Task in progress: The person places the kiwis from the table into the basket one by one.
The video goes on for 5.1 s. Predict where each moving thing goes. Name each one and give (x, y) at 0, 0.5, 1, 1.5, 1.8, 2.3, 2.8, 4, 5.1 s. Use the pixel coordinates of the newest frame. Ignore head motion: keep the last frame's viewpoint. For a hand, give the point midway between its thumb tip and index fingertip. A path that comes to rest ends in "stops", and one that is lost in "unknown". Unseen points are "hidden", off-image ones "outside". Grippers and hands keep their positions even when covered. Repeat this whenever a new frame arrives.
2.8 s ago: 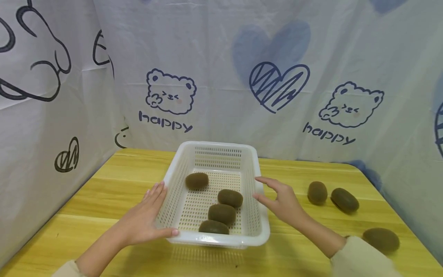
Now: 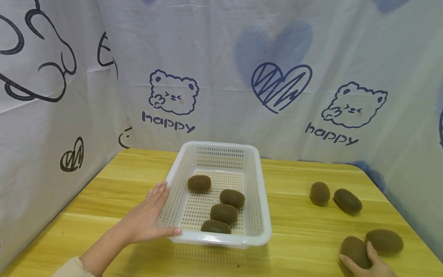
brown kiwi: hidden hidden (345, 233) (337, 219) (330, 213) (317, 203) (299, 190) (234, 190) (185, 216)

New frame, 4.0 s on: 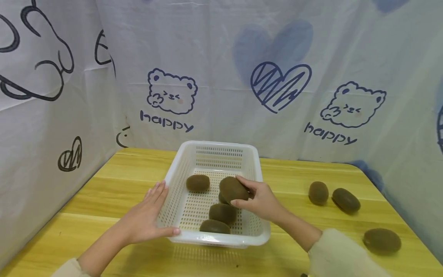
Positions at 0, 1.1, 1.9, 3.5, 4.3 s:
brown kiwi: (233, 190) (184, 216) (185, 224) stops
right hand: (232, 185) (183, 211) (185, 211) (254, 176) (283, 178)

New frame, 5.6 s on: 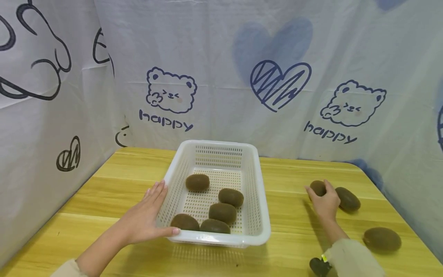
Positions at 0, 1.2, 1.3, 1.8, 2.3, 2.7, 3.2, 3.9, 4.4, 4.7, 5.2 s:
brown kiwi: (318, 189) (318, 191) (318, 191) (317, 190) (316, 186) (311, 183) (300, 179) (279, 178) (261, 185) (251, 188) (223, 192)
right hand: (310, 181) (315, 187) (315, 187) (314, 185) (312, 181) (308, 178) (299, 173) (279, 174) (262, 181) (251, 183) (223, 186)

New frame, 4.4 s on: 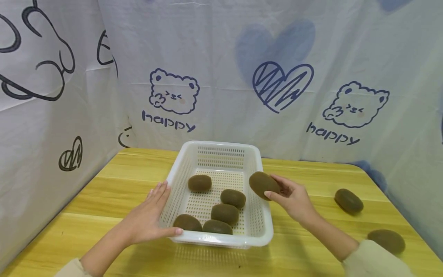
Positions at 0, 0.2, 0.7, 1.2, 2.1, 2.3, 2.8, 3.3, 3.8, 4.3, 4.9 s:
brown kiwi: (264, 185) (254, 189) (225, 192) (206, 198) (202, 207) stops
right hand: (264, 182) (254, 184) (226, 187) (206, 193) (203, 194) (209, 188) (229, 181) (255, 179) (274, 183) (295, 187) (321, 196)

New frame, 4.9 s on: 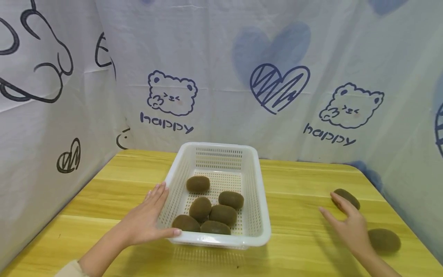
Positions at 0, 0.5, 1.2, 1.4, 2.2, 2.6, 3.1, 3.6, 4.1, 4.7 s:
brown kiwi: (384, 240) (384, 240) (384, 240) (382, 240) (382, 239) (383, 239) (384, 238) (382, 237) (370, 226) (347, 209)
right hand: (318, 196) (347, 206) (375, 222) (379, 226) (378, 230) (379, 233) (375, 231) (375, 232) (365, 219) (342, 200)

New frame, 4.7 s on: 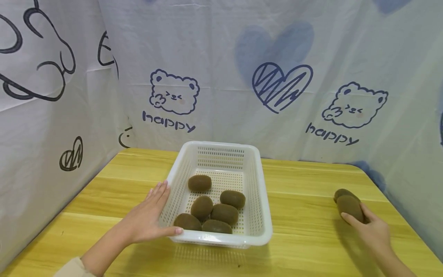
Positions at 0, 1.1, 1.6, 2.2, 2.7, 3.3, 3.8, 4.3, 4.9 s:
brown kiwi: (350, 209) (306, 176) (281, 167) (252, 167) (239, 178) (238, 184) stops
right hand: (344, 200) (301, 170) (277, 162) (249, 164) (237, 174) (238, 180) (246, 165) (264, 162) (288, 171)

